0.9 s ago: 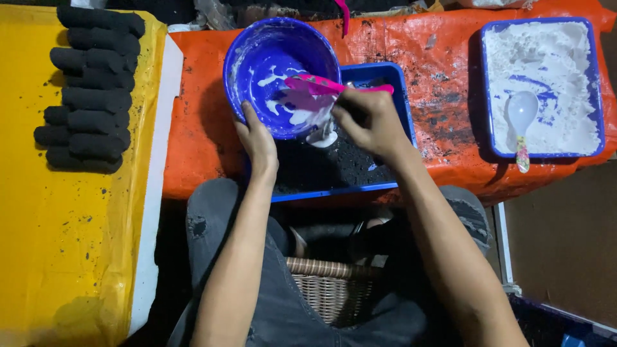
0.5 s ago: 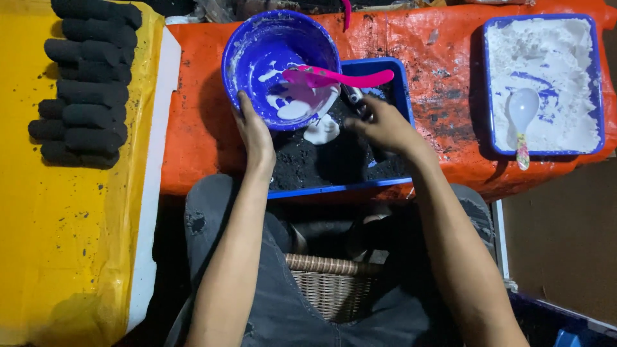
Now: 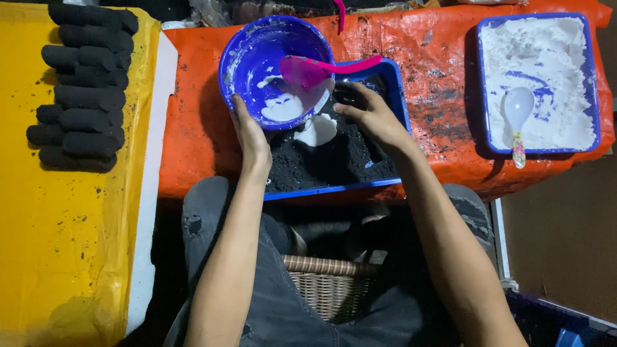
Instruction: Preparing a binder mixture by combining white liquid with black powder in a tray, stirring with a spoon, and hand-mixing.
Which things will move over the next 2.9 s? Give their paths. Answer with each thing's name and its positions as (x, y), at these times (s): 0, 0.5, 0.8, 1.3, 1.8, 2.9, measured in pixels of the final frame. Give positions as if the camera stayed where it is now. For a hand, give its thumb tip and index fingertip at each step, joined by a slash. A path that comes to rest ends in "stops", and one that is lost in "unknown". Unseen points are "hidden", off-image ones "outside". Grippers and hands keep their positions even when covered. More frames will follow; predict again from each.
round blue plastic bowl: (277, 72) (271, 73) (268, 71) (270, 71) (272, 72) (330, 67)
pink plastic scoop: (320, 70) (315, 73) (309, 66) (312, 67) (315, 76) (356, 93)
left hand: (238, 91)/(238, 96) (235, 90)/(228, 94) (228, 90)/(225, 97) (232, 93)/(229, 96) (234, 95)/(232, 96) (247, 97)/(259, 92)
right hand: (329, 106)/(333, 86) (338, 90)/(343, 93) (341, 123)/(337, 119) (342, 131)/(336, 126) (332, 117)/(334, 113) (371, 86)/(367, 94)

